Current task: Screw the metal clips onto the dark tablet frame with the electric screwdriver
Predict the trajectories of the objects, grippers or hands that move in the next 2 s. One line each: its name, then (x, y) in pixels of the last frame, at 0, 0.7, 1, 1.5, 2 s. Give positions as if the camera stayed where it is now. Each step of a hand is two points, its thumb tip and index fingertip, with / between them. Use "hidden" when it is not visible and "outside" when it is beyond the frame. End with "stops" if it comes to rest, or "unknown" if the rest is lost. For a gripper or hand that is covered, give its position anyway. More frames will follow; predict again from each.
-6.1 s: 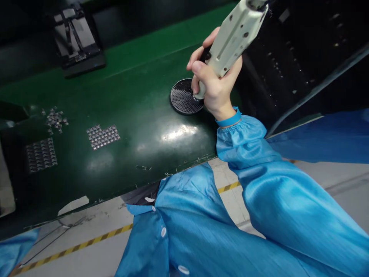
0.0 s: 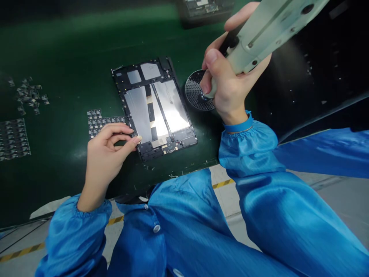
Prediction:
pale electric screwdriver: (266, 32) (155, 104) (91, 139) (95, 140) (96, 132)
left hand: (140, 141)/(133, 133) (145, 136)/(142, 127) (141, 135)/(144, 128) (138, 135)/(140, 130) (141, 133)/(141, 135)
right hand: (205, 51)/(225, 30) (82, 122)/(114, 79) (59, 148)/(71, 120) (64, 148)/(69, 117) (68, 159)/(79, 133)

